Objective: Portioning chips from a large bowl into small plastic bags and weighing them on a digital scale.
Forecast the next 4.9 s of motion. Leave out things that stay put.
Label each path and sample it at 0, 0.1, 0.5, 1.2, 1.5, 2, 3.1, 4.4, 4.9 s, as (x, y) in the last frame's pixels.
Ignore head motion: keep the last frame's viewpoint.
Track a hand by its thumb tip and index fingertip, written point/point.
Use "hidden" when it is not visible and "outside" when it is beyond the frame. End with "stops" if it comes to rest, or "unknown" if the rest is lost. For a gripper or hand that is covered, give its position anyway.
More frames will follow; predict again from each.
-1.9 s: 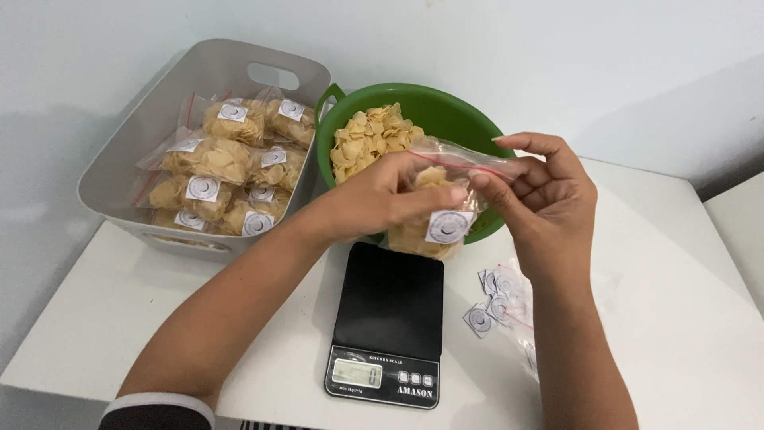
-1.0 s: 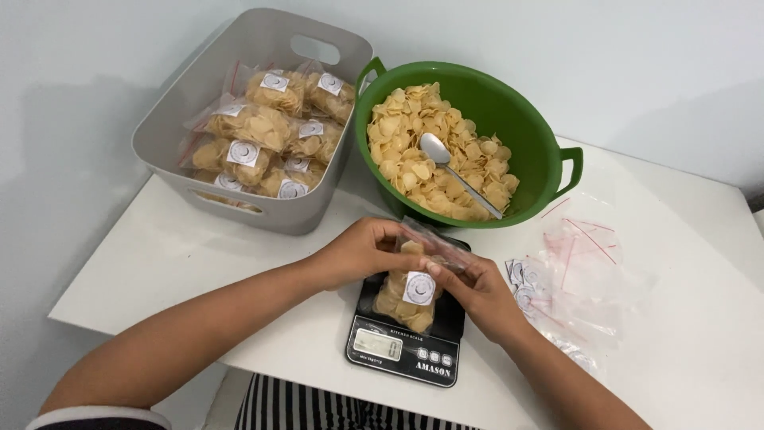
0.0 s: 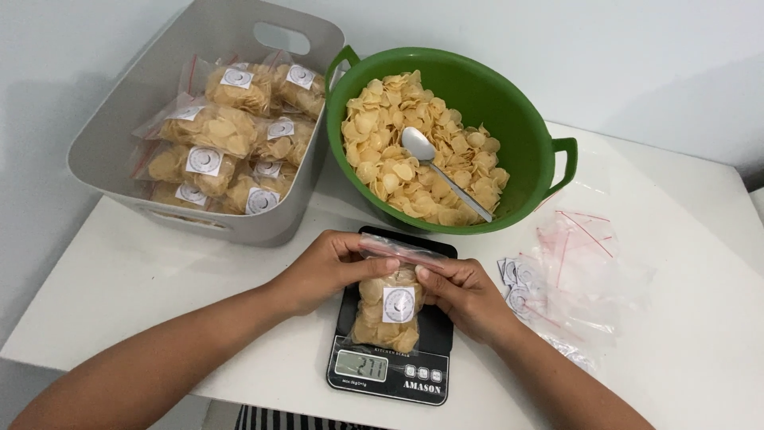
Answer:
left hand: (402, 266)/(408, 257) (399, 263)/(408, 253) (397, 269)/(405, 259) (397, 254)/(406, 254) (384, 251)/(390, 246) (383, 250)/(385, 249) (391, 251)/(391, 246) (405, 252)/(403, 253) (389, 241)/(387, 244)
right hand: (415, 269)/(395, 251) (418, 268)/(398, 251) (414, 274)/(401, 246) (420, 262)/(399, 244) (429, 261)/(402, 246) (425, 256)/(397, 246) (439, 260)/(438, 261) (423, 267)/(422, 266) (429, 268)/(433, 270)

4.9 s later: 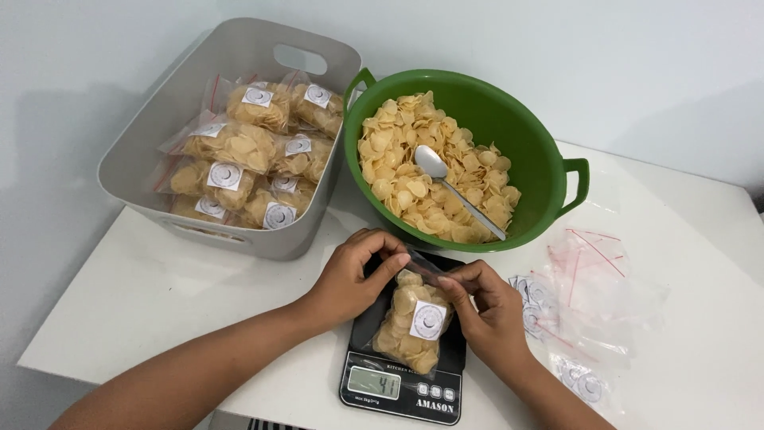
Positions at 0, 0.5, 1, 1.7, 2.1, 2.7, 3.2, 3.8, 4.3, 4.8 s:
labeled zip bag of chips: (415, 315) (409, 317) (401, 322) (395, 292) (426, 303) (416, 295) (236, 108) (290, 153) (263, 186) (263, 186)
left hand: (405, 256)/(402, 259) (415, 271)/(410, 272) (422, 283)/(417, 282) (385, 242)/(384, 240) (406, 330)/(417, 282) (388, 282)/(417, 256) (244, 127)/(250, 95) (309, 157)/(325, 125) (467, 324)/(474, 329) (466, 329)/(481, 311)
right hand: (444, 284)/(447, 286) (449, 282)/(452, 287) (434, 290)/(438, 273) (413, 326)/(431, 258) (451, 314)/(467, 251) (454, 308)/(467, 256) (488, 291)/(493, 255) (547, 315)/(548, 294) (578, 294)/(585, 262) (604, 325)/(604, 324)

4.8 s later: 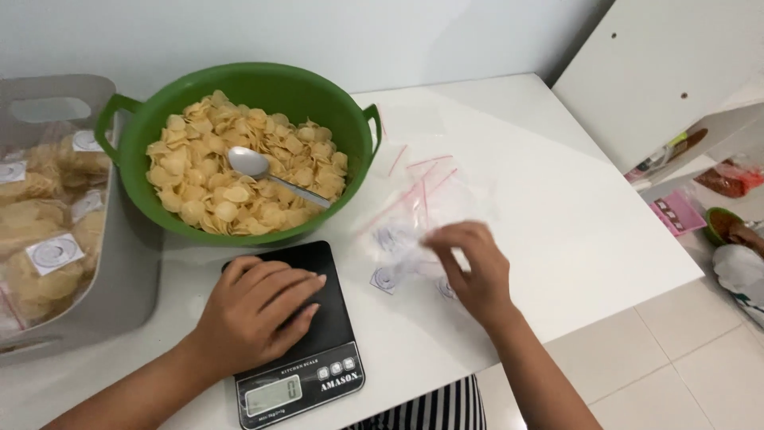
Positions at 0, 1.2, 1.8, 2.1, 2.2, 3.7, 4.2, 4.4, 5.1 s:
clear unlabeled zip bag: (408, 221) (153, 152) (241, 162) (191, 174) (171, 174) (173, 225) (197, 222) (189, 220) (173, 231)
metal spoon: (278, 179) (278, 179) (278, 179) (278, 179) (279, 187) (293, 151) (291, 138) (284, 125) (297, 163)
left hand: (316, 306)/(322, 283) (220, 161)/(204, 143) (277, 205)/(232, 124) (228, 187)/(188, 136) (208, 198)/(166, 133) (220, 216)/(163, 167) (238, 214)/(184, 157) (228, 213)/(175, 164) (213, 224)/(167, 188)
right hand: (433, 242)/(429, 241) (242, 169)/(208, 140) (255, 144)/(266, 129) (270, 167)/(280, 159) (286, 204)/(298, 194) (310, 123)/(292, 140) (318, 98)/(292, 127) (327, 87)/(290, 112) (302, 131)/(287, 161)

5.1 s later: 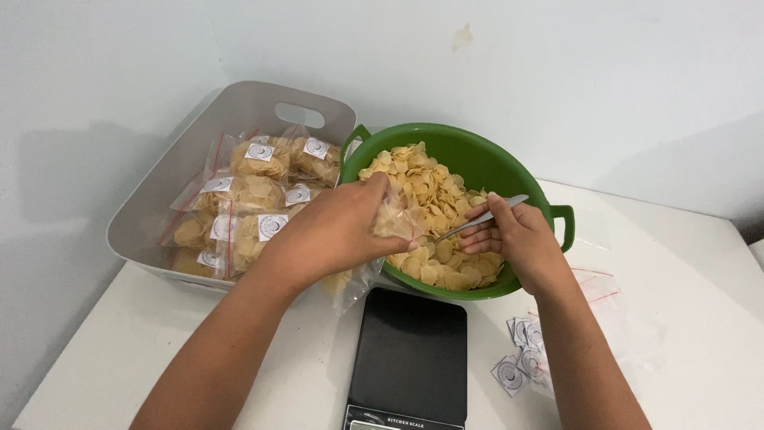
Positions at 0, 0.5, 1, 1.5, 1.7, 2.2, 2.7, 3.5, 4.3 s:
metal spoon: (472, 222) (477, 215) (509, 198) (500, 197) (474, 207) (470, 220) (513, 196) (523, 202) (473, 228)
right hand: (495, 198)/(465, 217) (507, 191)/(475, 206) (571, 175)/(527, 187) (547, 175)/(506, 190) (502, 181)/(470, 204) (495, 198)/(465, 211) (565, 176)/(524, 187) (571, 170)/(528, 194) (490, 204)/(463, 223)

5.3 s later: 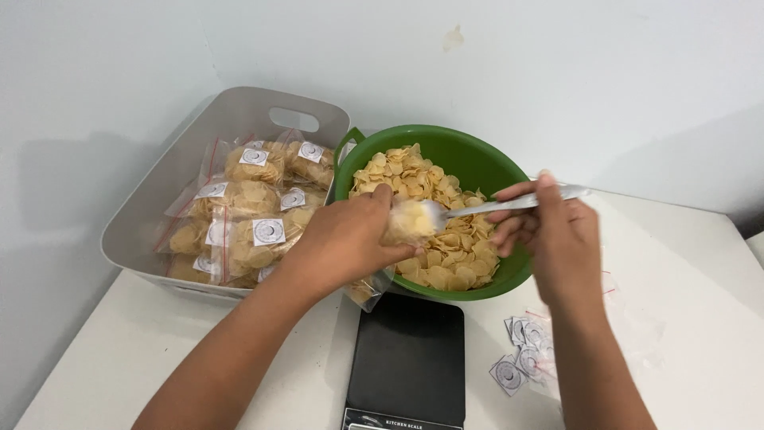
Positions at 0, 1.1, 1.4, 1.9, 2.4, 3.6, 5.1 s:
metal spoon: (492, 207) (477, 207) (481, 219) (530, 217) (487, 241) (476, 212) (486, 195)
left hand: (416, 256)/(384, 217) (404, 250)/(368, 212) (406, 253)/(368, 217) (407, 256)/(373, 216) (405, 255)/(376, 219) (408, 248)/(377, 211) (419, 236)/(399, 173)
right hand: (549, 179)/(498, 196) (506, 179)/(481, 199) (527, 176)/(487, 204) (536, 181)/(528, 222) (478, 194)/(493, 236) (501, 189)/(475, 205) (523, 177)/(512, 192)

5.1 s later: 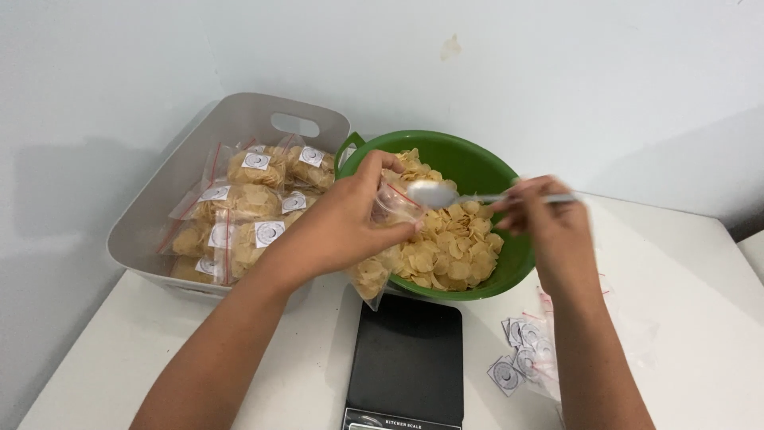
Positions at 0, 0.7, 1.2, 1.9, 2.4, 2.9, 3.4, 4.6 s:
clear unlabeled zip bag: (382, 242) (404, 248) (440, 185) (448, 193) (449, 199) (449, 206) (431, 215) (435, 233)
metal spoon: (485, 198) (475, 228) (467, 250) (467, 250) (467, 250) (467, 250) hidden hidden
left hand: (420, 237)/(401, 176) (418, 217)/(423, 132) (443, 213)/(437, 179) (440, 204)/(444, 193) (437, 198)/(443, 202) (442, 218)/(435, 216) (443, 220)/(421, 214) (450, 256)/(448, 208)
right hand: (520, 181)/(509, 195) (423, 288)/(400, 252) (457, 209)/(455, 199) (452, 211)/(450, 205) (451, 208)/(450, 203) (444, 214)/(448, 212) (437, 229)/(469, 177) (462, 219)/(441, 216)

